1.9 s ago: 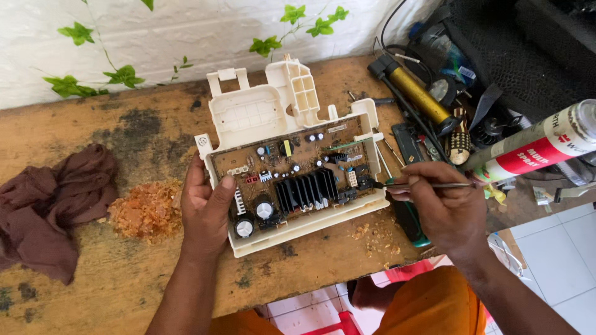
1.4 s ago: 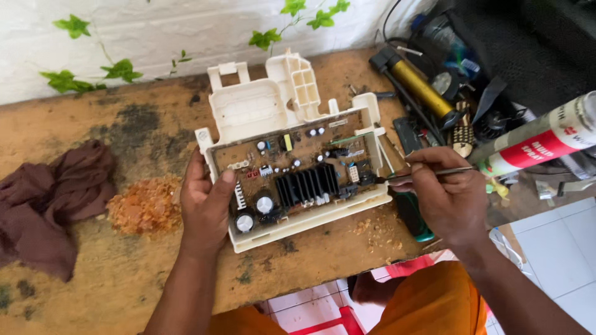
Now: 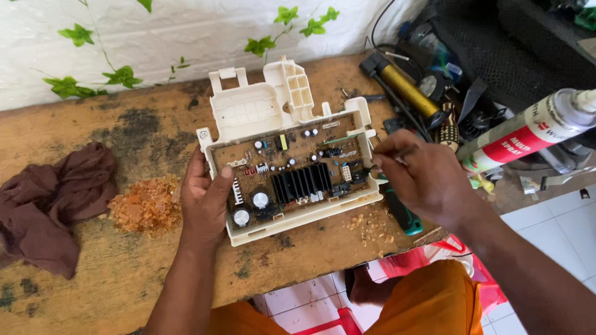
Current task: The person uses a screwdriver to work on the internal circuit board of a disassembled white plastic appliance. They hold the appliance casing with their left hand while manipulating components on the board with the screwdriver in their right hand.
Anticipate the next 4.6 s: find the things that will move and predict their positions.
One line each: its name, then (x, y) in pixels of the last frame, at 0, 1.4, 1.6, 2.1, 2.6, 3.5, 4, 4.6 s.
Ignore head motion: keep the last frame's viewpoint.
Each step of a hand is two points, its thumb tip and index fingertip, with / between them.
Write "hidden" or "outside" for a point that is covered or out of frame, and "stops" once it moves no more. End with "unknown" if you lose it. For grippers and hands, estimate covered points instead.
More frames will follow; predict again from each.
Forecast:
thin metal flat-tipped tool: (393, 160) (399, 134) (399, 125) (389, 144) (384, 136) (379, 130) (400, 105) (386, 89)
left hand: (230, 166)/(211, 135) (230, 168)/(217, 137) (230, 168)/(215, 136) (229, 167)/(217, 137) (230, 167)/(218, 137) (230, 169)/(208, 138) (234, 171)/(225, 146) (234, 173)/(216, 140)
right hand: (381, 159)/(376, 157) (385, 130)/(381, 138) (385, 118)/(380, 134) (375, 152)/(367, 143) (369, 142)/(381, 151) (370, 131)/(372, 136) (381, 107)/(382, 93) (376, 86)/(368, 86)

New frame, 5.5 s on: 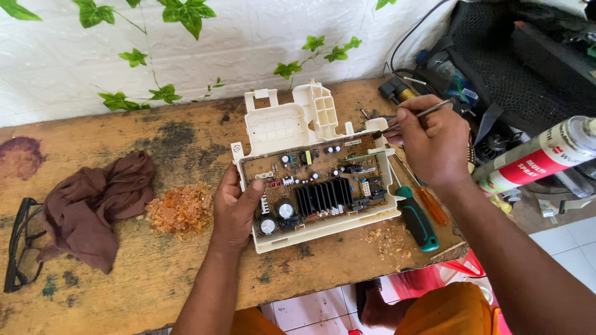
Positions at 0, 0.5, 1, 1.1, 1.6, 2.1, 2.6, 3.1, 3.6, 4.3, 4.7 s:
thin metal flat-tipped tool: (413, 117) (390, 127) (425, 200) (423, 200) (408, 226) (415, 199) (412, 213) (423, 214) (417, 219) (416, 204) (405, 199)
right hand: (397, 112)/(394, 111) (381, 122)/(377, 123) (413, 199)/(414, 197) (406, 203)/(407, 197) (394, 225)/(398, 223) (400, 202)/(400, 192) (405, 214)/(404, 205) (410, 217)/(409, 208) (420, 231)/(396, 220) (431, 213)/(414, 203) (409, 202)/(424, 212)

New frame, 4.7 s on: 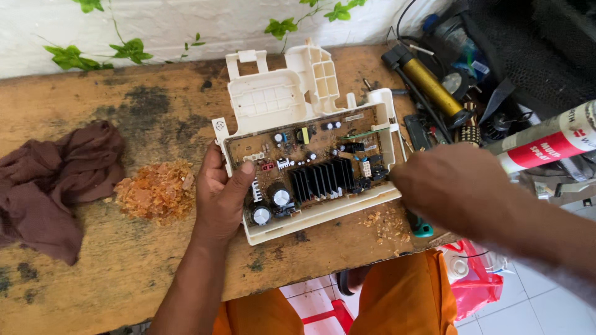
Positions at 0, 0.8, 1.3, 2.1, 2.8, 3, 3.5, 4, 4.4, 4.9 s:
thin metal flat-tipped tool: (410, 181) (419, 187) (415, 176) (448, 207) (417, 184) (412, 210) (416, 220) (429, 201) (422, 210) (421, 210)
right hand: (414, 185)/(430, 196) (437, 183)/(411, 182) (437, 178)/(438, 187) (427, 213)/(413, 198) (402, 190)/(396, 183) (410, 215)/(397, 213) (410, 241)/(398, 228) (434, 211)/(424, 203) (430, 216)/(412, 206) (447, 241)/(413, 226)

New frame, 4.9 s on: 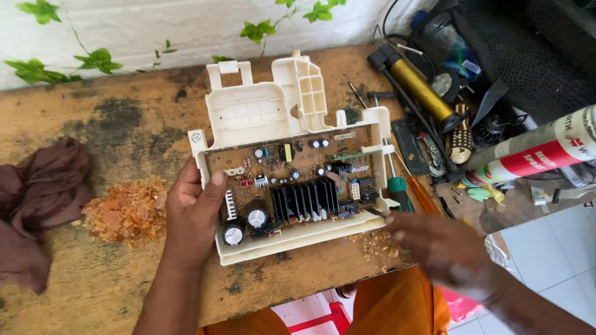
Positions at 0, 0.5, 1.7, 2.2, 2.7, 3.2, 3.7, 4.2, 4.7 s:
white plastic casing with circuit board: (289, 176) (288, 176) (293, 187) (295, 186) (293, 185) (289, 188) (289, 181) stops
thin metal flat-tipped tool: (405, 230) (418, 219) (425, 228) (440, 216) (428, 220) (427, 208) (421, 220) (419, 199) (410, 207)
left hand: (222, 175)/(222, 149) (211, 169)/(190, 145) (233, 137)/(233, 116) (231, 132)/(229, 114) (222, 124)/(201, 109) (219, 168)/(208, 145) (230, 154)/(212, 122) (228, 150)/(210, 114) (228, 143)/(217, 112)
right hand: (432, 265)/(398, 245) (402, 220)/(393, 220) (414, 221)/(397, 205) (422, 208)/(401, 201) (411, 213)/(396, 200) (406, 204)/(399, 197) (440, 243)/(396, 217) (435, 215)/(415, 195) (435, 223)/(444, 244)

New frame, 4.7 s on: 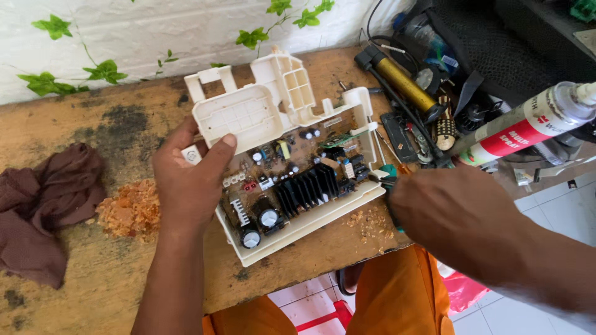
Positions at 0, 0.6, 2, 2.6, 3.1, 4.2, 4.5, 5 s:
thin metal flat-tipped tool: (400, 188) (392, 179) (397, 181) (396, 173) (397, 168) (393, 203) (444, 191) (405, 165)
left hand: (230, 137)/(219, 110) (230, 140)/(230, 113) (230, 159)/(222, 115) stops
right hand: (423, 201)/(433, 219) (412, 182)/(423, 192) (433, 199)/(418, 185) (418, 192)/(420, 187) (424, 185)/(426, 182) (422, 214)/(383, 174) (415, 194)/(403, 172) (393, 175)/(387, 178)

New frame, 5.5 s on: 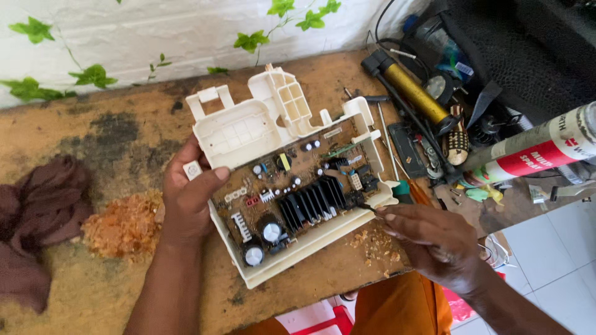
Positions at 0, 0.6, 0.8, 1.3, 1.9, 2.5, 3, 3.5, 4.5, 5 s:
thin metal flat-tipped tool: (400, 223) (416, 184) (406, 201) (398, 219) (406, 198) (404, 237) (428, 198) (404, 233) (447, 206) (402, 229)
right hand: (387, 235)/(389, 224) (397, 197)/(391, 206) (388, 205)/(389, 207) (408, 243)/(391, 227) (393, 203)/(387, 204) (394, 236)/(388, 223) (408, 204)/(400, 197) (399, 231)/(386, 221) (423, 214)/(421, 207) (401, 232)/(386, 219)

